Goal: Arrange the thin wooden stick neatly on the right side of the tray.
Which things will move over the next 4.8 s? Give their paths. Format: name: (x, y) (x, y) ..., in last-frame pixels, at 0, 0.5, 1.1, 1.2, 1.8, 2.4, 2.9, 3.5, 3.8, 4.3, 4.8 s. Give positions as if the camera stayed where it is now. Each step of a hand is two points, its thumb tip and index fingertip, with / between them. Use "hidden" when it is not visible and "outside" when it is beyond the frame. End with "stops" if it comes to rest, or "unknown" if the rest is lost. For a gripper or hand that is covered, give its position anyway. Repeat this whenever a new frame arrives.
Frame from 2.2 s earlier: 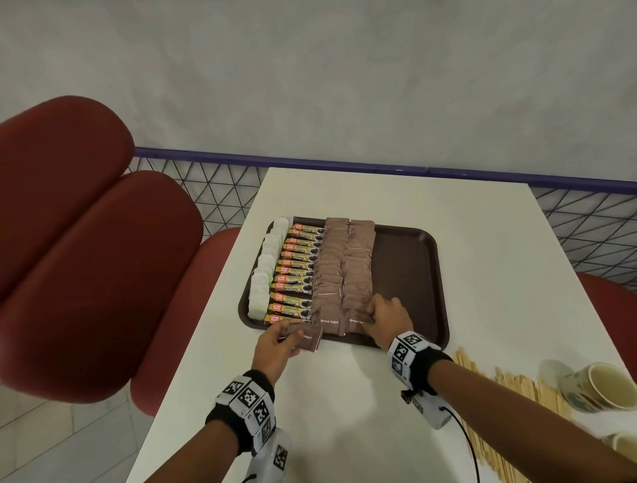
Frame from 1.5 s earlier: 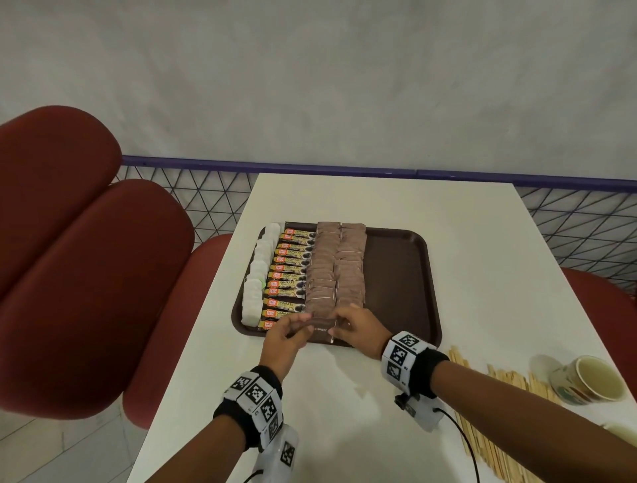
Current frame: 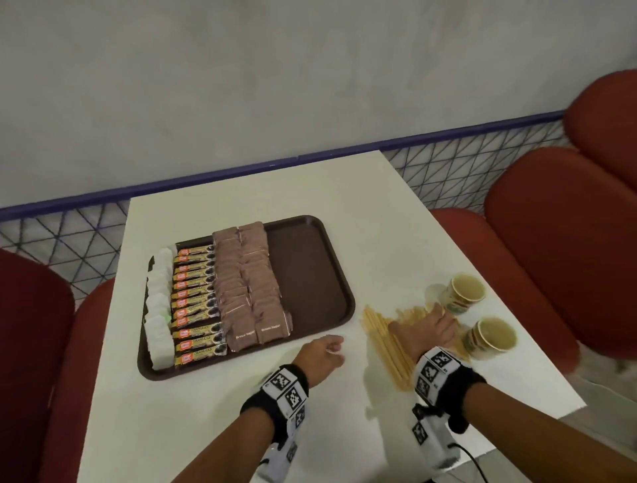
bundle of wooden stir sticks: (403, 341) (399, 337) (394, 332) (393, 333) (399, 344) (396, 341) (389, 340) (386, 340) (378, 339) (340, 328) (279, 270)
left hand: (342, 357)/(342, 339) (348, 344)/(345, 324) (355, 341)/(352, 321) (355, 341)/(352, 321) (340, 340)/(340, 328) (343, 344)/(343, 337) (336, 354)/(343, 343) (333, 352)/(344, 351) (332, 347)/(333, 338) (292, 355)/(302, 346) (257, 290)/(292, 294)
right hand: (391, 324)/(440, 306) (384, 327)/(435, 310) (385, 350)/(402, 317) (393, 349)/(397, 324) (390, 344)/(385, 326) (377, 345)/(377, 327) (374, 343)/(371, 328) (369, 349)/(363, 330) (365, 348)/(357, 327) (339, 338)/(339, 326) (265, 262)/(264, 257)

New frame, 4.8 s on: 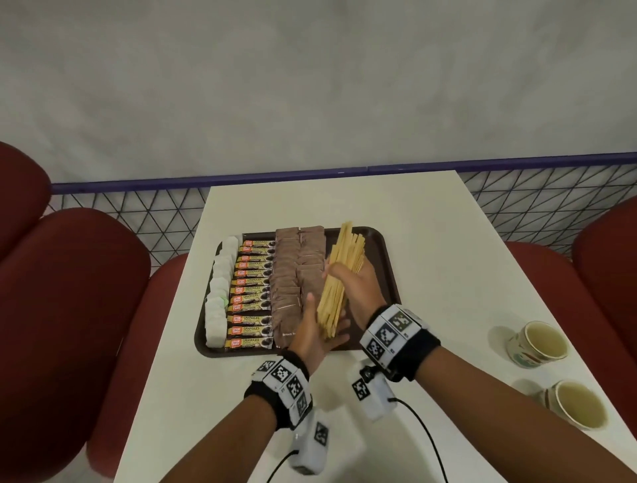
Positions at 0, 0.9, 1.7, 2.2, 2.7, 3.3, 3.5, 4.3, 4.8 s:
bundle of wooden stir sticks: (339, 280) (321, 287) (319, 304) (318, 313) (305, 301) (322, 295) (340, 285) (375, 280) (368, 283)
left hand: (311, 294)/(344, 304) (301, 280)/(324, 283) (335, 331)/(333, 325) (336, 310)/(336, 311) (319, 302)/(317, 298) (338, 295)/(335, 292) (360, 283)/(351, 284) (383, 284)/(373, 290) (368, 285)/(360, 290)
right hand: (326, 269)/(326, 264) (301, 271)/(300, 268) (306, 257)/(305, 240) (302, 270)/(298, 272) (322, 289)/(321, 291) (328, 287)/(328, 292) (348, 278)/(346, 284) (393, 277)/(387, 281) (392, 278)/(384, 284)

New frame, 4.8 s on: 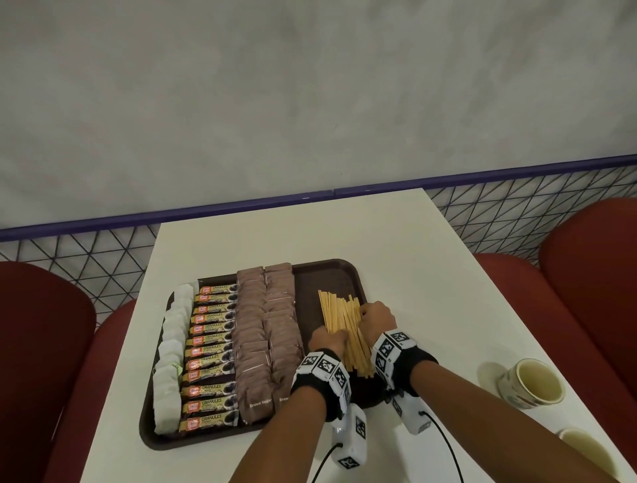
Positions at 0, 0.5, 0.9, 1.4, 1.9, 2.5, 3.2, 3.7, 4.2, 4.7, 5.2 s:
bundle of wooden stir sticks: (344, 327) (336, 325) (331, 324) (331, 334) (338, 338) stops
left hand: (345, 330)/(336, 334) (326, 334)/(323, 334) (322, 344)/(321, 345) (294, 310)/(303, 296) (303, 313)/(313, 299) (303, 313)/(320, 290) (316, 312)/(329, 293) (307, 309)/(322, 295) (303, 310)/(315, 296) (306, 308)/(319, 294) (320, 297)/(329, 282)
right hand: (369, 319)/(362, 325) (349, 324)/(344, 321) (338, 326)/(334, 332) (342, 344)/(328, 347) (338, 383)/(323, 375) (344, 393)/(332, 385) (362, 366)/(353, 346) (343, 385)/(327, 375) (337, 393)/(322, 379) (347, 389)/(336, 374) (364, 374)/(352, 368)

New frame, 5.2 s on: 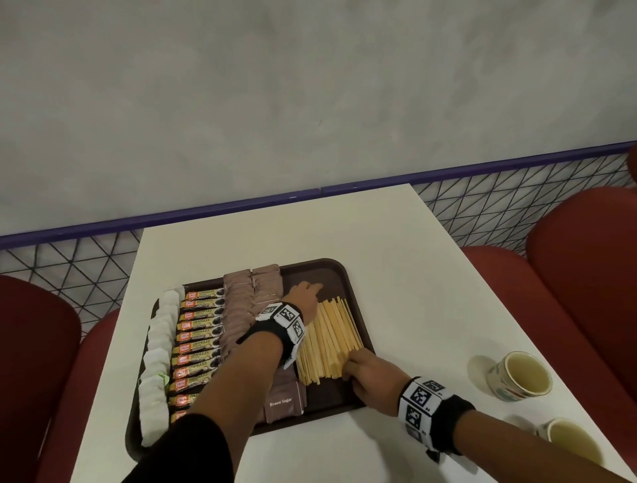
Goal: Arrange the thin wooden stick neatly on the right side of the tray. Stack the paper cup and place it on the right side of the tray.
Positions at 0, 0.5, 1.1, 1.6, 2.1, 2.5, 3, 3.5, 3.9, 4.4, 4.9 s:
bundle of wooden stir sticks: (327, 340) (323, 337) (285, 266) stops
dark brown serving tray: (254, 351) (254, 351) (257, 353) (241, 308) (229, 272) (228, 269) (223, 273) stops
printed paper cup: (520, 376) (520, 376) (520, 376) (520, 376) (520, 376) (520, 376) (520, 376) (520, 376) (525, 379) (381, 279) (337, 258)
stack of printed paper cups: (570, 442) (570, 442) (570, 442) (570, 442) (570, 442) (570, 442) (570, 442) (570, 442) (577, 451) (456, 307) (351, 226)
left hand: (308, 298)/(318, 282) (186, 343)/(207, 324) (110, 460)/(123, 445) (123, 406)/(129, 384) (129, 354)/(126, 334) (120, 355)/(123, 331) (260, 310)/(253, 281) (489, 386)/(495, 331) (528, 402)/(517, 344) (392, 293)/(372, 261) (344, 266)/(324, 240)
right hand: (354, 374)/(343, 369) (358, 353)/(333, 339) (375, 379)/(380, 364) (349, 338)/(352, 315) (324, 300)/(327, 281) (320, 294)/(328, 276) (393, 326)/(412, 285) (522, 414)/(549, 333) (555, 432)/(548, 375) (448, 314)/(444, 287) (348, 236)/(353, 208)

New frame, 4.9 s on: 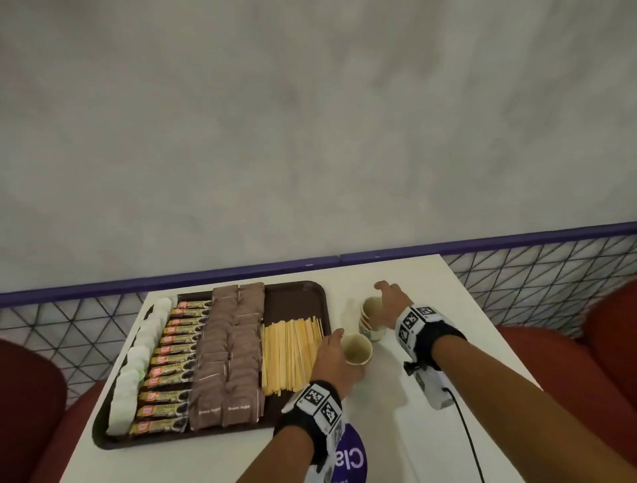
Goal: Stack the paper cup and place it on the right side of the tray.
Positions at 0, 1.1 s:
stack of printed paper cups: (373, 318) (342, 311)
right hand: (370, 324)/(376, 288) (342, 317)/(346, 279)

